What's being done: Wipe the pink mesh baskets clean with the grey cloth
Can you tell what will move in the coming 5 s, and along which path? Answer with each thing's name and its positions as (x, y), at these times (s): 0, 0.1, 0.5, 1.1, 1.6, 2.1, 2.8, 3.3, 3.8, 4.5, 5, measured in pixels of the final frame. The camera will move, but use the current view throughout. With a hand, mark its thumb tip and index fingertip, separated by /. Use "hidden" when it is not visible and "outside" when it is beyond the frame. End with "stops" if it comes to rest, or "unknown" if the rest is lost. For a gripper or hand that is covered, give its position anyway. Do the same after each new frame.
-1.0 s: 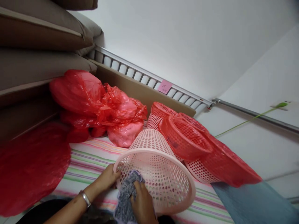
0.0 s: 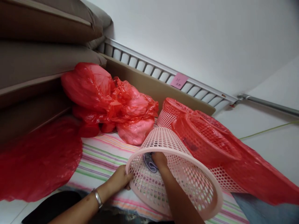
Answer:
grey cloth with purple trim: (150, 162) (150, 163) (138, 196) (148, 162) (147, 166) (137, 197) (148, 163) (134, 203) (148, 164) (145, 176) (138, 183)
left hand: (136, 173)/(135, 178) (136, 173)/(135, 178) (133, 176)/(134, 181) (125, 170)/(128, 173) (136, 178)/(134, 182) (136, 179)/(136, 182) (129, 171)/(131, 175) (130, 171)/(131, 174) (129, 172)/(133, 175) (140, 176)/(139, 184) (131, 174)/(132, 181)
right hand: (153, 152)/(153, 148) (153, 156)/(154, 150) (147, 195)/(145, 180) (149, 149)/(149, 144) (150, 155)/(149, 149) (147, 195)/(143, 178) (150, 150)/(149, 148) (145, 206)/(141, 187) (151, 152)/(150, 149) (150, 171)/(149, 163) (144, 178)/(142, 168)

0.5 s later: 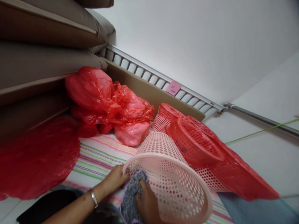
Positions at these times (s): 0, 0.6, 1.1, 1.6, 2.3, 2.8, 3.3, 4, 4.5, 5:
pale pink mesh basket: (164, 177) (160, 171) (162, 173) (161, 174) (159, 170) (158, 172) (160, 171) (162, 170) (159, 172) (160, 169)
grey cloth with purple trim: (132, 195) (142, 163) (141, 167) (131, 196) (143, 164) (128, 202) (143, 165) (140, 176) (133, 183) (134, 183)
left hand: (129, 175)/(130, 179) (121, 169)/(124, 172) (131, 177)/(129, 181) (132, 177)/(131, 180) (125, 170)/(127, 173) (126, 170)/(127, 173) (125, 171)/(128, 174) (135, 175)/(134, 183) (127, 172)/(127, 180) (131, 172)/(131, 173)
right hand: (141, 194)/(139, 180) (144, 150)/(144, 146) (145, 156)/(144, 151) (141, 194)/(138, 178) (145, 151)/(144, 149) (139, 204)/(136, 187) (146, 153)/(145, 151) (144, 171)/(144, 164) (139, 178)/(137, 168) unknown

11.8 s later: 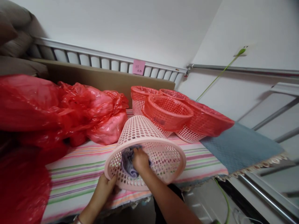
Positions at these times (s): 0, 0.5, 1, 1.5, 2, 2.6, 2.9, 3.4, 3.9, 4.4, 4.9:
grey cloth with purple trim: (130, 161) (131, 174) (132, 153) (131, 179) (134, 160) (130, 156) (130, 153) (131, 152) (132, 157) (128, 182) (132, 154)
left hand: (120, 171)/(120, 181) (120, 174)/(121, 176) (123, 172)/(123, 179) (126, 172)/(127, 173) (116, 172)/(117, 177) (114, 170)/(114, 176) (114, 169)/(116, 173) (113, 170)/(116, 174) stops
right hand: (136, 156)/(134, 151) (135, 161)/(133, 154) (132, 135)/(133, 132) (137, 178)/(134, 168) (132, 143)/(133, 140) (128, 142)/(128, 137) (126, 142)/(126, 137) (126, 138)/(127, 135) (130, 152)/(130, 143) (132, 190)/(128, 177) (130, 143)/(129, 138)

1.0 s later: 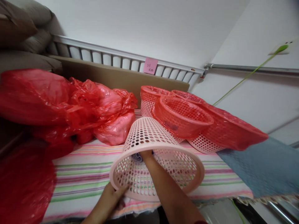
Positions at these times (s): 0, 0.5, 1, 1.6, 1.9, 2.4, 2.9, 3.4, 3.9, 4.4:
grey cloth with purple trim: (138, 156) (135, 186) (139, 165) (136, 160) (136, 156) (137, 155) (137, 162) (132, 189) (138, 158) (138, 161)
left hand: (128, 179)/(127, 186) (131, 179)/(131, 180) (120, 178)/(121, 183) (119, 176)/(118, 181) (119, 174)/(120, 178) (118, 175)/(120, 179) (117, 176)/(121, 177) (117, 175)/(121, 178) (116, 174)/(119, 178) (127, 179)/(127, 188)
right hand: (139, 138)/(140, 134) (142, 186)/(139, 174) (138, 146)/(139, 143) (134, 145)/(135, 139) (132, 145)/(133, 139) (133, 139)/(133, 136) (136, 155)/(136, 146) (136, 199)/(132, 184) (137, 145)/(136, 140) (136, 152)/(137, 144)

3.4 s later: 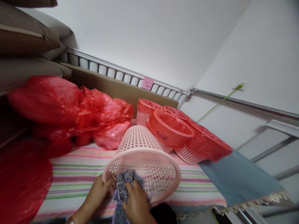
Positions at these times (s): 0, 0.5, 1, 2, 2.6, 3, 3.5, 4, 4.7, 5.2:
grey cloth with purple trim: (124, 192) (131, 164) (131, 167) hidden (124, 185) (127, 185) (133, 163) (123, 199) (132, 162) (126, 191)
left hand: (113, 176)/(116, 179) (112, 174)/(115, 178) (121, 180)/(120, 191) (110, 174)/(114, 173) (120, 181)/(121, 183) (120, 182)/(123, 183) (117, 177)/(120, 179) (117, 178)/(118, 184) (116, 179)/(117, 180) (122, 179)/(121, 187)
right hand: (127, 201)/(125, 187) (131, 152)/(131, 147) (130, 158)/(131, 151) unknown

